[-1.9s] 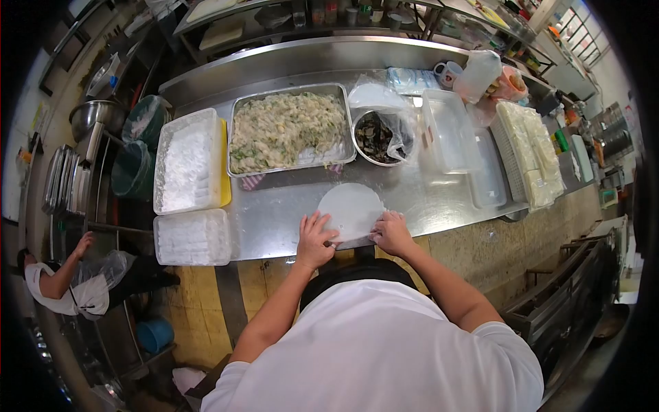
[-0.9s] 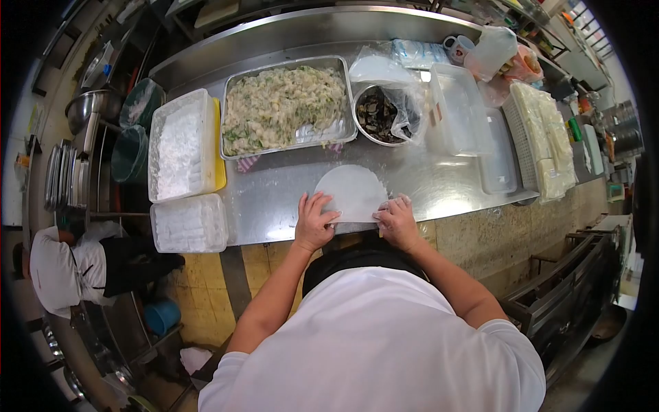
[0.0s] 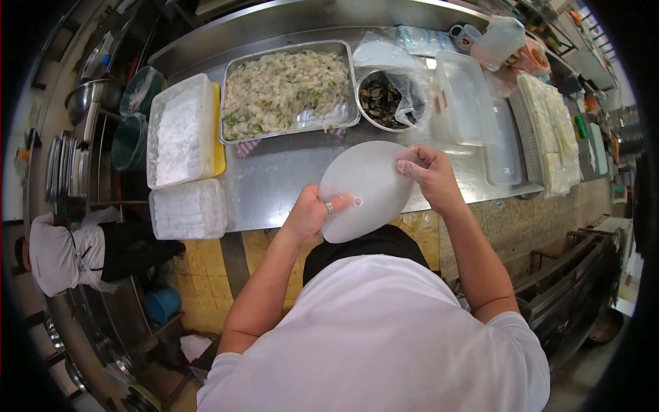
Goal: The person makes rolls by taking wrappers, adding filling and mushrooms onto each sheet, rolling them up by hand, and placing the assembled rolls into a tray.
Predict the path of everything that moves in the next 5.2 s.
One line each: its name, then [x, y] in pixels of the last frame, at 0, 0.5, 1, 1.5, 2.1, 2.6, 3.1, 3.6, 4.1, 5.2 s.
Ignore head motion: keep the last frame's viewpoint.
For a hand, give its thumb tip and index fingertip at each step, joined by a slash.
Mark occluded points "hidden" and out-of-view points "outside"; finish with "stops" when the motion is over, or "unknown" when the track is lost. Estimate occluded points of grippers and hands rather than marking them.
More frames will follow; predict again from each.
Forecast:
round white translucent wrapper: [367, 190] [366, 188] [372, 196] [371, 201] [378, 205] [378, 202] [373, 199] [376, 190] [365, 220] [353, 217]
left hand: [351, 199]/[355, 194] [358, 207]/[358, 195] [360, 213]/[363, 202] [359, 214]/[364, 204] [369, 219]/[371, 212] [369, 219]/[371, 207] [364, 214]/[367, 204] [353, 200]/[359, 191] [338, 201]/[332, 191] [318, 186]/[322, 177]
right hand: [396, 165]/[396, 161] [399, 170]/[399, 165] [400, 170]/[401, 166] [399, 173]/[400, 168] [405, 177]/[406, 173] [406, 177]/[408, 171] [405, 174]/[405, 167] [416, 174]/[415, 165] [424, 222]/[413, 214] [407, 210]/[406, 203]

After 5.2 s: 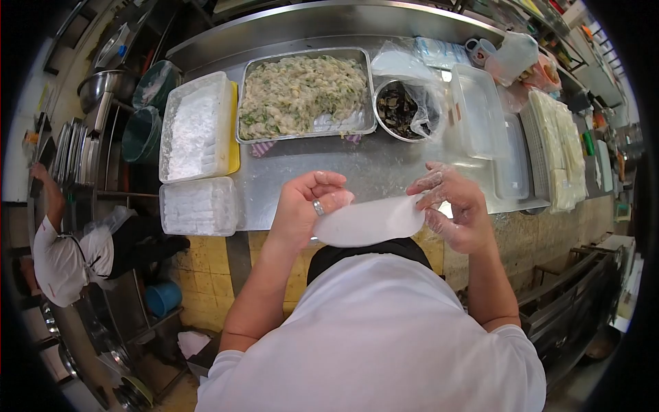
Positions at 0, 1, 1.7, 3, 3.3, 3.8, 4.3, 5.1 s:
round white translucent wrapper: [371, 221] [378, 223] [386, 229] [383, 230] [381, 232] [388, 222] [387, 220] [384, 197]
left hand: [338, 190]/[342, 182] [348, 206]/[350, 187] [357, 223]/[366, 206] [350, 216]/[358, 222] [346, 214]/[362, 214] [348, 213]/[362, 206] [366, 217]/[367, 218] [334, 189]/[339, 183]
right hand: [424, 218]/[423, 211] [426, 218]/[427, 214] [429, 219]/[429, 215] [429, 219]/[428, 215] [431, 216]/[429, 211] [428, 214]/[428, 208] [431, 211]/[431, 206] [432, 205]/[432, 199]

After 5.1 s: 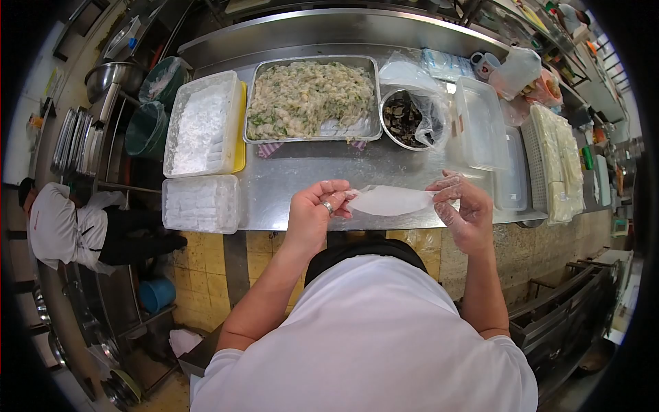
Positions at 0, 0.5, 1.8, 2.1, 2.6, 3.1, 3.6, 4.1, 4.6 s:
round white translucent wrapper: [389, 200] [392, 198] [397, 188] [390, 197] [382, 174] [380, 195] [378, 186] [382, 191] [382, 185]
left hand: [340, 191]/[346, 185] [321, 176]/[331, 182] [339, 202]/[345, 188] [333, 199]/[338, 192] [311, 229]/[301, 216] [320, 231]/[317, 223] [328, 244]/[324, 233] [357, 219]/[364, 209] [363, 207]/[356, 202]
right hand: [435, 209]/[436, 203] [439, 204]/[439, 201] [443, 190]/[444, 187] [438, 190]/[438, 187] [405, 175]/[406, 169] [389, 231]/[387, 226] [388, 223]/[379, 215] [399, 221]/[395, 211] [400, 207]/[409, 209]

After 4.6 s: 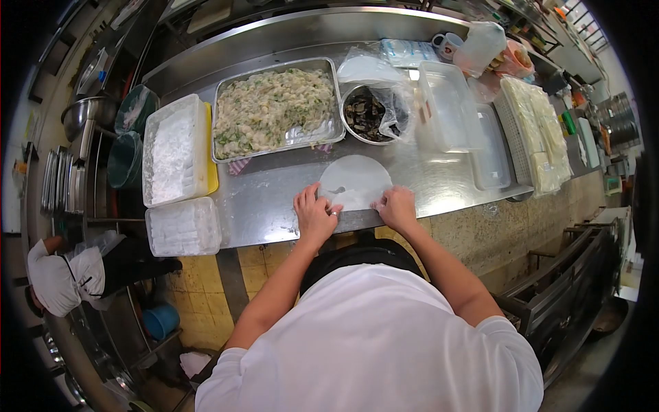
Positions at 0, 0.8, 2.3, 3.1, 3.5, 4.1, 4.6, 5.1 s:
portion of meat and vegetable filling: hidden hidden hidden [285, 135] [280, 141] [320, 163] [350, 199] [350, 198]
left hand: [337, 209]/[329, 205] [344, 217]/[343, 210] [337, 215]/[326, 198] stops
right hand: [375, 204]/[384, 204] [386, 216]/[387, 196] [309, 139]/[308, 140] [281, 136]/[277, 138] [273, 143]/[275, 139] [317, 166]/[320, 163] [354, 206]/[347, 203] [357, 198]/[354, 198]

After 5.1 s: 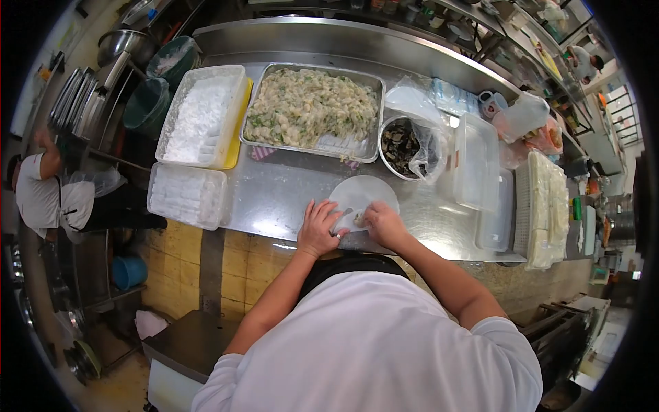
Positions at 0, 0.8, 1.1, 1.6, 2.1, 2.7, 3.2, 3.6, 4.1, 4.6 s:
dark mushroom slice: hidden hidden hidden hidden [387, 153] [377, 198] [370, 219] stops
left hand: [346, 232]/[341, 213] [347, 232]/[341, 214] [347, 232]/[341, 213] [348, 232]/[342, 213] [347, 231]/[341, 214] [346, 231]/[340, 214] [343, 230]/[339, 213] [340, 228]/[338, 213] [337, 215]/[327, 199] [342, 215]/[334, 217]
right hand: [367, 222]/[365, 220] [374, 220]/[372, 218] [380, 222]/[377, 216] [377, 224]/[374, 221] [390, 159]/[393, 156] [375, 203]/[375, 199] [382, 219]/[376, 215] [409, 181]/[416, 155] [402, 217]/[412, 201] [388, 214]/[391, 217]

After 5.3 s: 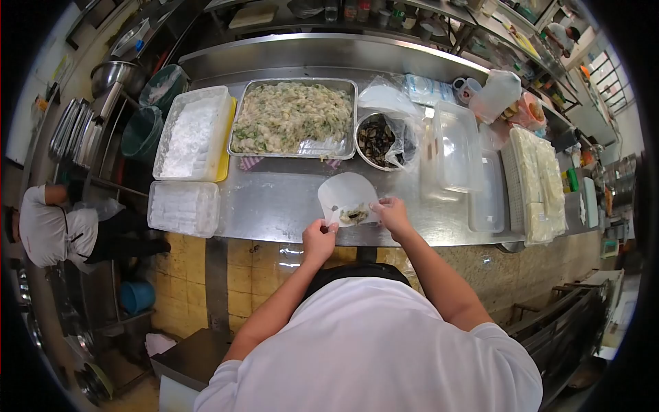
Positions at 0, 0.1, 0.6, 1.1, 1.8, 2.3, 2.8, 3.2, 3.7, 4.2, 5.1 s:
round white translucent wrapper: [348, 199] [349, 199] [358, 196] [351, 194] [353, 202] [361, 219] [362, 218] [362, 217] [362, 214] [361, 210] [359, 215]
left hand: [335, 224]/[330, 227] [336, 223]/[331, 226] [357, 225]/[359, 215] [347, 225]/[350, 218] [350, 245]/[355, 213] [352, 244]/[358, 231] [357, 228]/[356, 227] [353, 234]/[358, 223] [356, 219]/[361, 209] [350, 218]/[354, 199] [351, 227]/[354, 213]
right hand: [373, 202]/[375, 205] [370, 214]/[371, 217] [370, 220]/[373, 216] [361, 218]/[358, 209] [372, 239]/[367, 213] [367, 245]/[365, 232] [365, 235]/[368, 225] [366, 237]/[367, 229] [368, 224]/[367, 217] [368, 223]/[370, 208] [369, 164]/[375, 144]

